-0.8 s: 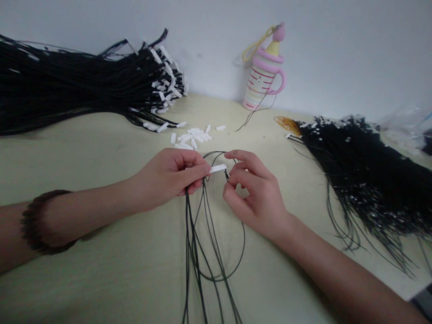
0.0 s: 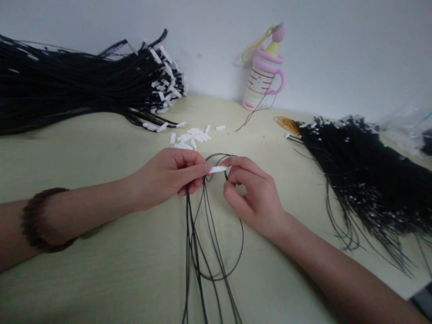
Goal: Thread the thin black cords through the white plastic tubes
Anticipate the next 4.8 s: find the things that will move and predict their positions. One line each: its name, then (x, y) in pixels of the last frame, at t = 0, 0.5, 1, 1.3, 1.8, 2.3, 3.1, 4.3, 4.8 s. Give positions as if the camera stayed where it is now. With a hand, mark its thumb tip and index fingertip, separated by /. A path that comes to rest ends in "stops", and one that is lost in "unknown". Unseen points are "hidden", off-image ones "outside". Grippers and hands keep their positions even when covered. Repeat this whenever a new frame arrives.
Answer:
bunch of thin black cords with white plastic connectors: (205, 179) (196, 152) (210, 189) (207, 176) (201, 172) (201, 169) stops
left hand: (211, 170)/(205, 181) (201, 142)/(202, 150) (217, 180)/(207, 193) (213, 166)/(205, 180) (209, 161)/(200, 176) (206, 160)/(196, 174) stops
right hand: (228, 183)/(228, 195) (226, 190)/(224, 189) (257, 155)/(246, 147) (231, 177)/(236, 183) (222, 199)/(219, 183) (340, 109)/(330, 120) (228, 192)/(246, 205) stops

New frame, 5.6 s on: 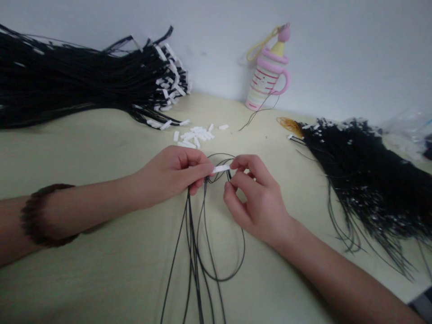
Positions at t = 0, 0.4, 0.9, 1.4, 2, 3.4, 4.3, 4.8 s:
bunch of thin black cords with white plastic connectors: (207, 179) (208, 179) (201, 153) (216, 203) (210, 177) (204, 166) stops
left hand: (215, 170)/(210, 181) (216, 170)/(208, 183) (206, 145)/(207, 152) (221, 196)/(212, 207) (215, 168)/(206, 182) (209, 155)/(207, 167) stops
right hand: (231, 184)/(230, 194) (231, 182)/(225, 192) (230, 181)/(226, 186) (262, 151)/(257, 147) (258, 151)/(251, 149) (238, 188)/(244, 203) (239, 180)/(243, 197) (238, 181)/(242, 199)

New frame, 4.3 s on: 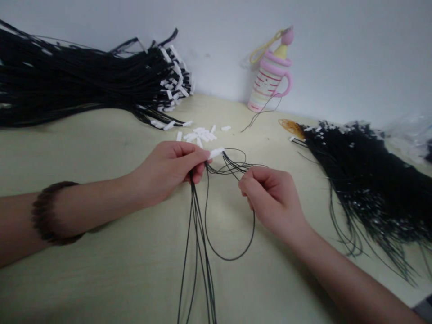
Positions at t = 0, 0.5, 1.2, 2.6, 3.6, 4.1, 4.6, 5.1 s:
bunch of thin black cords with white plastic connectors: (207, 166) (208, 166) (207, 165) (213, 182) (206, 151) (229, 198) (220, 185) (223, 181)
left hand: (212, 155)/(211, 167) (212, 156)/(210, 168) (213, 156)/(211, 165) (220, 173)/(212, 187) (208, 142)/(210, 148) (231, 190)/(224, 203) (226, 175)/(217, 188) (228, 175)/(222, 188)
right hand: (243, 182)/(247, 198) (241, 182)/(245, 200) (242, 179)/(245, 194) (233, 184)/(229, 190) (238, 177)/(234, 179) (268, 149)/(264, 143) (226, 199)/(249, 202) (250, 174)/(249, 167)

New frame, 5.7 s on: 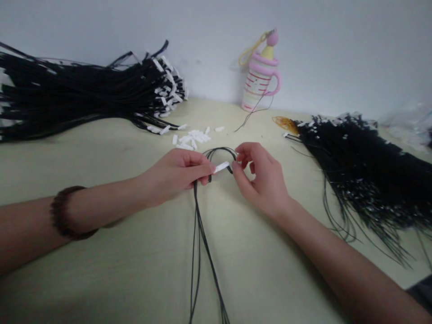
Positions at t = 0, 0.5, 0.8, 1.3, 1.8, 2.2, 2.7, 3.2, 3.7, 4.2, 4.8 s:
bunch of thin black cords with white plastic connectors: (211, 176) (208, 170) (208, 171) (206, 168) (207, 168) (207, 168) (205, 166) (206, 166) (207, 170) stops
left hand: (217, 169)/(210, 180) (215, 163)/(211, 173) (214, 163)/(209, 172) (211, 160)/(207, 169) (210, 160)/(210, 165) (210, 159)/(210, 165) (208, 156)/(208, 162) (209, 156)/(208, 163) (211, 160)/(210, 167) (211, 161)/(209, 172) (212, 162)/(209, 174)
right hand: (236, 167)/(234, 155) (199, 197)/(203, 208) (199, 195)/(206, 208) (209, 201)/(206, 186) (316, 117)/(296, 117) (295, 120)/(290, 119) (231, 181)/(234, 192) (230, 182)/(232, 193) (223, 180)/(223, 188) (225, 182)/(221, 191) (224, 182)/(223, 197)

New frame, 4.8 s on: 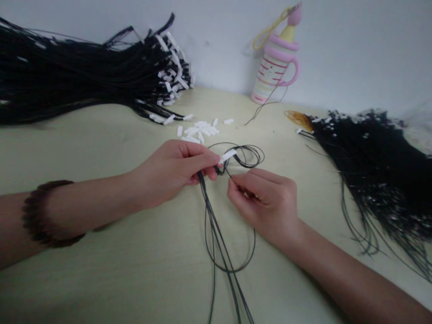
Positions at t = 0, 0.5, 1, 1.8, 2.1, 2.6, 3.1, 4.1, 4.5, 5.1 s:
bunch of thin black cords with white plastic connectors: (219, 169) (221, 178) (221, 180) (221, 181) (221, 182) (219, 173) (217, 165) (213, 158) stops
left hand: (224, 158)/(220, 171) (227, 168)/(218, 185) (228, 173)/(217, 191) unknown
right hand: (237, 182)/(235, 199) (232, 181)/(230, 191) (229, 185)/(227, 194) (266, 151)/(259, 143) (228, 196)/(227, 197) (213, 200)/(215, 214) (287, 151)/(278, 148) (245, 179)/(247, 194) (243, 178)/(242, 191) (242, 177)/(242, 192)

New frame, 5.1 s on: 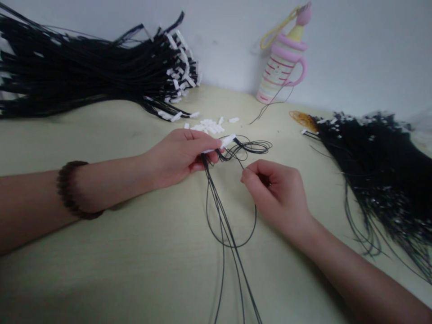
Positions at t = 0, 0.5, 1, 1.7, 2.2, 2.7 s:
bunch of thin black cords with white plastic connectors: (219, 155) (221, 157) (224, 162) (229, 170) (216, 163) (235, 215)
left hand: (221, 144)/(223, 153) (224, 146)/(221, 156) (227, 151)/(221, 164) (231, 166)/(227, 176) (220, 153)/(207, 165) (229, 218)/(222, 226)
right hand: (247, 175)/(247, 188) (252, 170)/(246, 184) (240, 179)/(239, 188) (238, 179)/(235, 187) (247, 180)/(247, 182) (271, 156)/(265, 149)

